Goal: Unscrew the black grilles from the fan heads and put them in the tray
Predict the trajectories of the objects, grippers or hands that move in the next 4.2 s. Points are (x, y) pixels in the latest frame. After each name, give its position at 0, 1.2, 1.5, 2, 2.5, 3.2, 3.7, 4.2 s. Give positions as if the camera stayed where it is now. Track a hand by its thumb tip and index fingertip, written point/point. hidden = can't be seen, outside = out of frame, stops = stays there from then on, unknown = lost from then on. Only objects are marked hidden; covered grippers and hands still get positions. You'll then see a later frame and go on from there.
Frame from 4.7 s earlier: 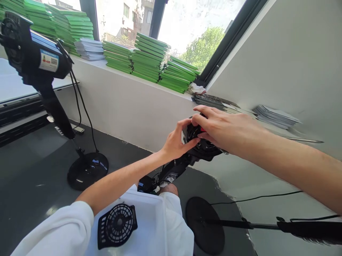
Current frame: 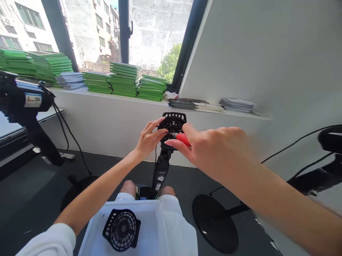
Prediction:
red-handled screwdriver: (181, 138) (180, 140) (184, 137) (183, 134) (179, 134) (179, 136) (174, 136) (174, 133)
left hand: (163, 133)/(167, 131) (163, 134)/(167, 131) (163, 134)/(167, 131) (163, 135)/(163, 125) (164, 133)/(165, 129) (158, 141)/(166, 134) (158, 130)/(160, 119) (164, 125)/(162, 113)
right hand: (171, 139)/(187, 136) (178, 138)/(182, 138) (180, 136)/(189, 135) (181, 133)/(191, 134) (180, 136)/(188, 134) (176, 136)/(189, 138) (172, 139)/(178, 139) (173, 139)/(185, 136)

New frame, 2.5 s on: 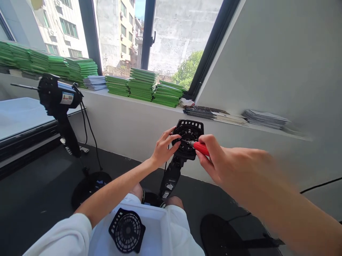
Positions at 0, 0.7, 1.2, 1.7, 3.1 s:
left hand: (179, 142)/(181, 138) (173, 149)/(181, 143) (174, 138)/(177, 128) (180, 133)/(179, 122) (173, 137)/(176, 124)
right hand: (200, 149)/(208, 147) (195, 148)/(210, 152) (191, 150)/(198, 151) (192, 151)/(205, 149) (199, 150)/(212, 155)

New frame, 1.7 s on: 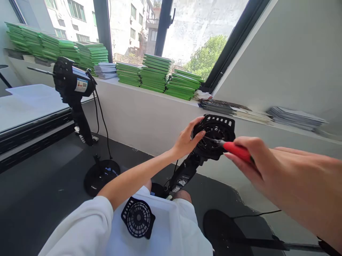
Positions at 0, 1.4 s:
red-handled screwdriver: (233, 148) (241, 153)
left hand: (204, 131)/(203, 118) (197, 135)/(200, 121)
right hand: (233, 156)/(248, 155) (243, 156)/(256, 163)

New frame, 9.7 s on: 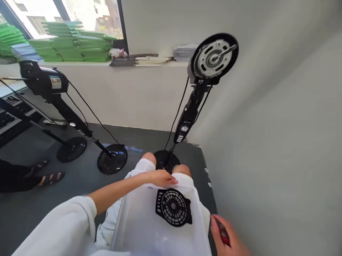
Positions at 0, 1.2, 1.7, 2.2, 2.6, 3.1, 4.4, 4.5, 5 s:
red-handled screwdriver: (224, 235) (213, 214) (216, 193) (297, 107) (265, 109) (253, 107) (251, 123) (244, 150) (180, 203)
black plastic fan grille: (174, 207) (191, 185) (188, 173) (257, 35) (230, 54) (225, 56) (221, 55) stops
white plastic tray: (159, 224) (168, 200) (168, 200) (168, 200) (168, 200) (168, 200) (168, 200) (168, 200) (158, 206)
left hand: (176, 180)/(173, 184) (178, 177)/(182, 171) (175, 167)/(178, 158) (225, 39)/(217, 31) (208, 56)/(209, 47) (206, 51)/(210, 37) (175, 75)/(177, 59) (156, 99)/(158, 87) (151, 171)/(148, 176)
right hand: (203, 217)/(201, 212) (204, 184)/(198, 186) (201, 179)/(197, 176) (287, 38)/(277, 42) (249, 51)/(245, 56) (240, 56)/(240, 53) (262, 86)/(257, 79) (235, 123)/(229, 122) (160, 192)/(153, 185)

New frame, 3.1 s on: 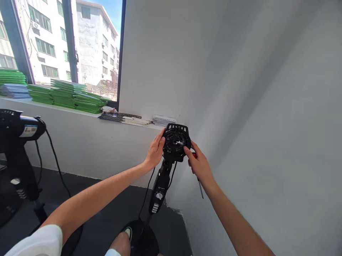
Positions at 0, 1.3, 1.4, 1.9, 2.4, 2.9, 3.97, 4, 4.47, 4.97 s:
red-handled screwdriver: (199, 185) (200, 203) (201, 237) outside outside outside outside outside outside outside
left hand: (164, 136)/(167, 128) (143, 148)/(146, 134) (125, 165)/(130, 150) outside outside outside outside outside outside unknown
right hand: (184, 146)/(185, 140) (199, 171)/(197, 161) (190, 200)/(186, 195) outside outside outside outside outside outside (164, 253)/outside

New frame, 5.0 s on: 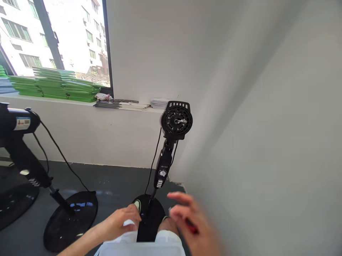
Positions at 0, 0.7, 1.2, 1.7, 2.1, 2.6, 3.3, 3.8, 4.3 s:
red-handled screwdriver: (192, 228) (201, 142) (199, 141) (198, 138) (199, 140) (200, 145) (209, 106) (203, 105) (206, 106)
right hand: (172, 213)/(168, 216) (187, 120)/(187, 122) (186, 119)/(192, 116) (185, 118)/(187, 113) (186, 117)/(188, 115) (186, 118)/(189, 123) (236, 69)/(227, 103) (232, 68)/(224, 104) (233, 70)/(222, 106)

